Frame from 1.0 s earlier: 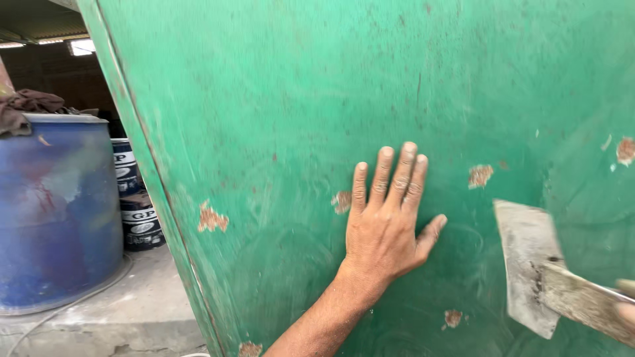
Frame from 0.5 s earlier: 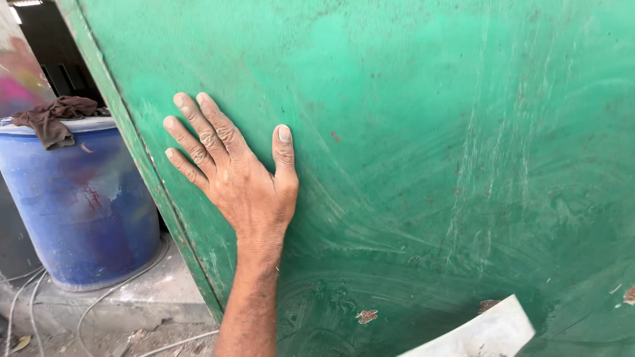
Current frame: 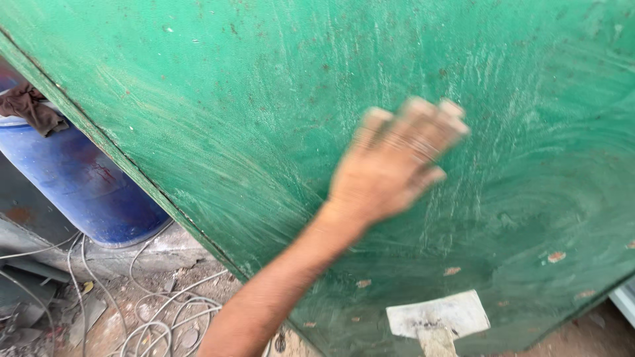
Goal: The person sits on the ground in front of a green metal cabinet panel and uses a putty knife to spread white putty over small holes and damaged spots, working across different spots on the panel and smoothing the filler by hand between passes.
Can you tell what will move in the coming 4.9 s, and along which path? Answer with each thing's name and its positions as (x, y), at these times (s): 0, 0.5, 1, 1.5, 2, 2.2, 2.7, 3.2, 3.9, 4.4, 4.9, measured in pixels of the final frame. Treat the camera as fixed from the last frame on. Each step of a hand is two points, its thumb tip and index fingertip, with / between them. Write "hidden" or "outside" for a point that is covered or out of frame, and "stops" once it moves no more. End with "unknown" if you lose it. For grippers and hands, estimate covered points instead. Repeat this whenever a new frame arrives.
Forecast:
wide metal putty knife: (519, 326) outside outside (517, 305) (492, 246) (446, 221) (510, 271) (475, 356) (386, 230) outside outside
left hand: (435, 176)/(441, 129) (340, 187)/(346, 134) (275, 143)/(252, 85) (282, 144)/(257, 90) (279, 145)/(252, 96) (276, 147)/(252, 93) (260, 151)/(244, 106) (242, 141)/(215, 98) (211, 128)/(173, 90) (208, 129)/(160, 91) (258, 159)/(233, 118)

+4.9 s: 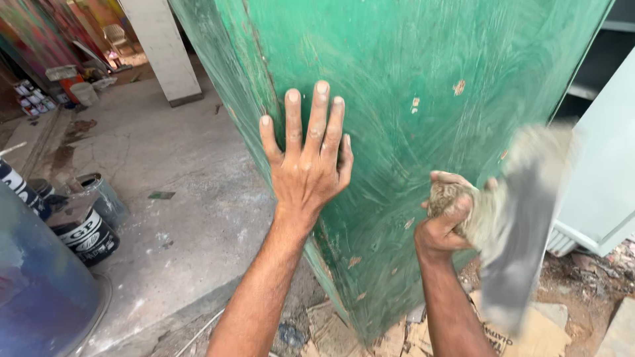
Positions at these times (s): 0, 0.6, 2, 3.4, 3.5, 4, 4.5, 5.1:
wide metal putty knife: (511, 220) (441, 155) (493, 183) (471, 251) (454, 247) (429, 246) (466, 184) (401, 151)
left hand: (339, 133)/(331, 95) (335, 138)/(326, 108) (329, 138)/(317, 110) (343, 167)/(338, 129) (349, 187)/(348, 150) (336, 178)/(317, 144) (319, 208)/(277, 204) (309, 265)/(268, 281)
right hand: (449, 177)/(460, 159) (427, 167)/(429, 151) (430, 169)/(428, 160) (422, 265)/(428, 239) (414, 267)/(415, 246) (415, 272)/(408, 265) (421, 213)/(414, 193) (369, 168)/(362, 166)

